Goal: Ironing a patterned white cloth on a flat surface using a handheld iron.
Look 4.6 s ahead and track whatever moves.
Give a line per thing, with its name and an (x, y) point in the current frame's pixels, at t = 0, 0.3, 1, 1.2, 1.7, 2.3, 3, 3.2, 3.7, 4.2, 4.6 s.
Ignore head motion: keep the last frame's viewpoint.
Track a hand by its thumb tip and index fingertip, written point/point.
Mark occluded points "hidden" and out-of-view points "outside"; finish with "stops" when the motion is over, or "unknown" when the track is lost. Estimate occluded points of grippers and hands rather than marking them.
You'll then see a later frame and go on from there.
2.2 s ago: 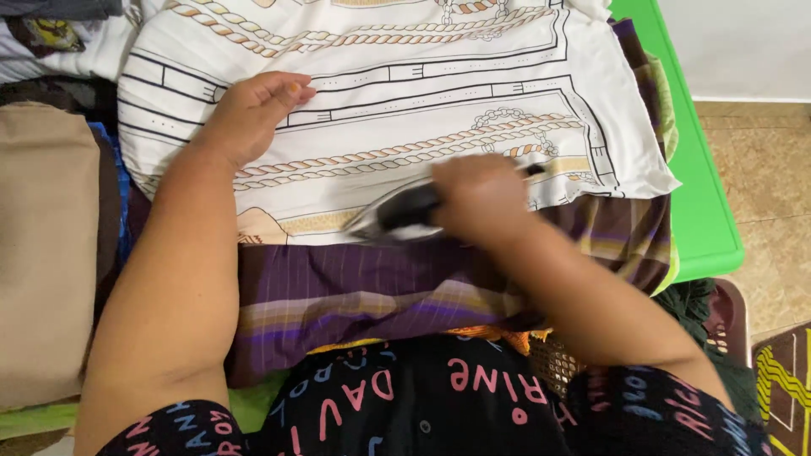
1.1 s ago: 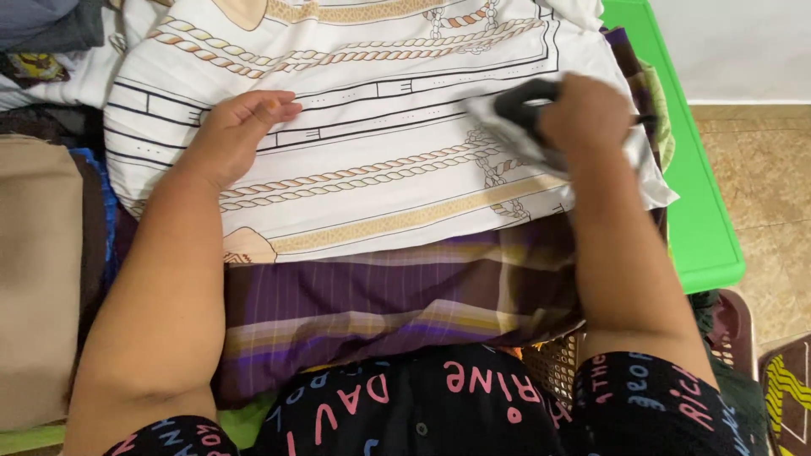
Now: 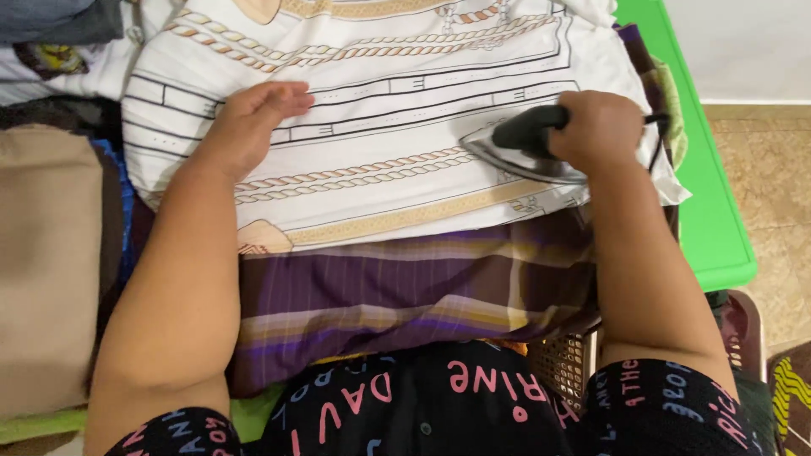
black clothes iron: (539, 144) (341, 191) (502, 151) (390, 181) (576, 143) (775, 51) stops
white cloth with rope and chain pattern: (393, 108) (393, 108) (393, 108) (393, 108) (393, 108) (393, 108) (415, 97) (412, 98) (410, 180) (418, 186) (394, 175)
left hand: (290, 89)/(306, 91) (206, 54)/(268, 50) (193, 60)/(250, 66) (202, 57)/(253, 67) (222, 59)/(256, 70) (343, 239)/(366, 205) (376, 195)/(392, 184) (408, 215)/(427, 200) (210, 307)/(230, 283) (263, 376)/(257, 317) (345, 48)/(328, 24)
right hand: (548, 133)/(557, 119) (368, 183)/(370, 163) (532, 127)/(542, 118) (410, 173)/(414, 154) (577, 128)/(583, 120) (749, 73)/(762, 69) (718, 118)/(765, 95) (584, 182)/(583, 145) unknown

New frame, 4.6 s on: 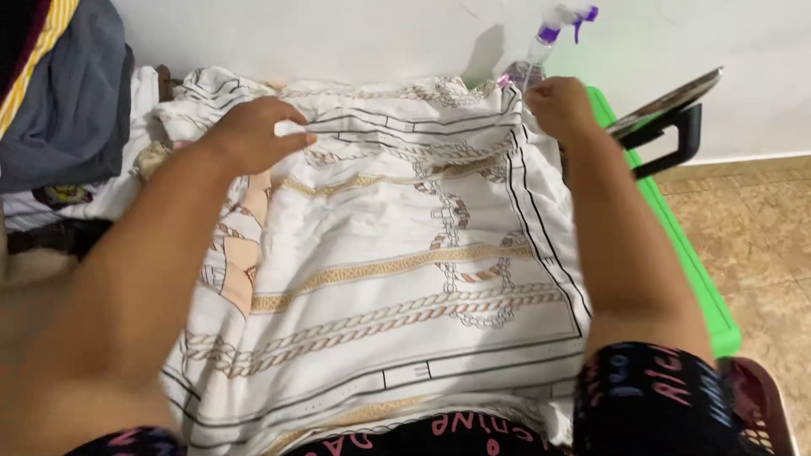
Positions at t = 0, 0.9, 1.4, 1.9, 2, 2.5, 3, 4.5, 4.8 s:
black clothes iron: (654, 129) (654, 129) (654, 129) (654, 129) (654, 129) (654, 129) (632, 129) (522, 183) (343, 233)
white cloth with rope and chain pattern: (374, 247) (385, 233) (385, 230) (382, 226) (381, 228) (389, 249) stops
left hand: (312, 151)/(302, 133) (341, 190)/(323, 143) (351, 266)/(348, 184) (351, 271)/(344, 188) (349, 271)/(343, 188) (345, 271)/(340, 187) (336, 224)/(333, 174) (291, 192)/(284, 161) (279, 192)/(280, 164)
right hand: (527, 99)/(531, 98) (493, 193)/(511, 160) (582, 211)/(598, 204) (573, 213)/(592, 213) (589, 203)/(606, 206) (652, 198)/(678, 173) (649, 133)/(669, 119) (543, 167)/(543, 154) (384, 212)/(380, 201)

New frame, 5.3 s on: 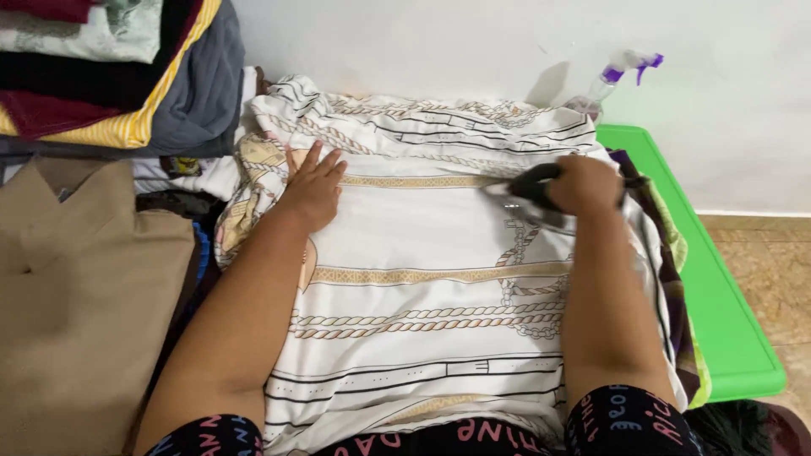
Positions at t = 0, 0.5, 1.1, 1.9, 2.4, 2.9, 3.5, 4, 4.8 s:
black clothes iron: (551, 193) (486, 199) (422, 243) (440, 223) (560, 187) (375, 182) (495, 205) (455, 202) (419, 236)
left hand: (338, 189)/(344, 163) (338, 190)/(344, 166) (340, 190)/(346, 165) (337, 189)/(342, 164) (304, 167)/(300, 136) (290, 172)/(299, 132) (299, 163)/(298, 135) stops
right hand: (548, 187)/(551, 175) (491, 191)/(493, 184) (434, 230)/(428, 220) (455, 216)/(451, 204) (560, 174)/(566, 164) (386, 163)/(386, 158) (498, 194)/(502, 180) (457, 187)/(461, 176) (429, 224)/(432, 213)

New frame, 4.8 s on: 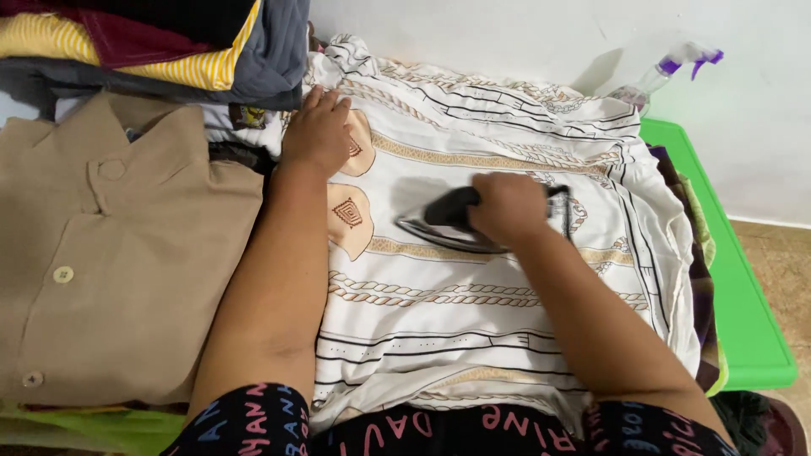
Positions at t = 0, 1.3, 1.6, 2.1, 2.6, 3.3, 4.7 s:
black clothes iron: (464, 218) (638, 223) (467, 186) (593, 185) (481, 219) (553, 201) (553, 185)
right hand: (476, 207)/(479, 197) (652, 211)/(654, 201) (481, 173)/(482, 163) (601, 172)/(609, 165) (498, 209)/(497, 197) (562, 197)/(562, 185) (566, 179)/(568, 169)

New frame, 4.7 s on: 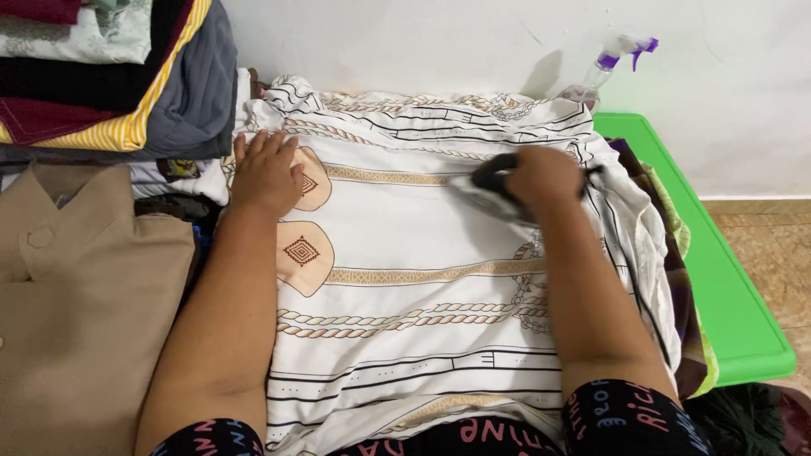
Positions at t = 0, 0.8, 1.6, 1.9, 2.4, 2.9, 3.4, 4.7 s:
black clothes iron: (507, 187) (466, 205) (413, 237) (546, 190) (428, 192) (557, 171) (413, 205) (478, 164)
right hand: (517, 180)/(520, 170) (474, 194)/(477, 185) (426, 222)/(426, 210) (552, 180)/(558, 172) (430, 179)/(433, 168) (562, 157)/(573, 151) (427, 194)/(426, 181) (478, 150)/(488, 142)

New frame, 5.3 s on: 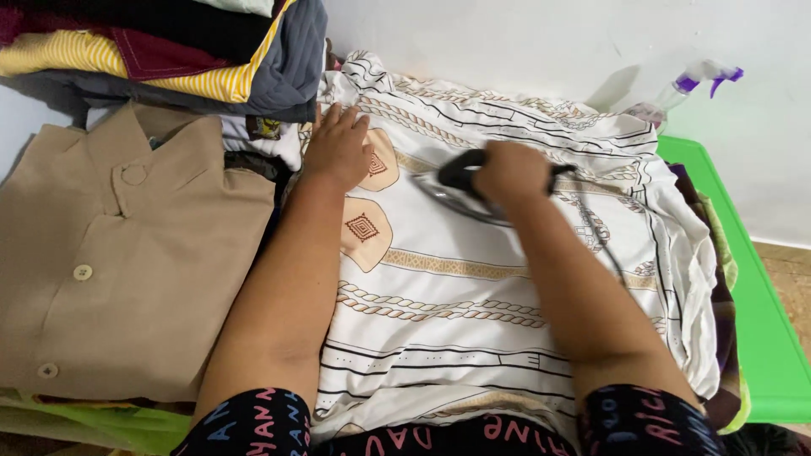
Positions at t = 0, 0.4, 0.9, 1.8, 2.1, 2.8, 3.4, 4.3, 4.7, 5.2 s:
black clothes iron: (474, 187) (587, 196) (512, 205) (537, 231) (454, 245) (525, 220) (668, 217) (614, 226) (549, 212) (582, 216)
right hand: (485, 172)/(487, 163) (594, 182)/(600, 172) (521, 198)/(526, 186) (543, 227)/(548, 214) (468, 238)/(471, 226) (540, 219)/(546, 206) (672, 203)/(676, 196) (618, 217)/(620, 212) (555, 212)/(562, 200) (590, 207)/(591, 200)

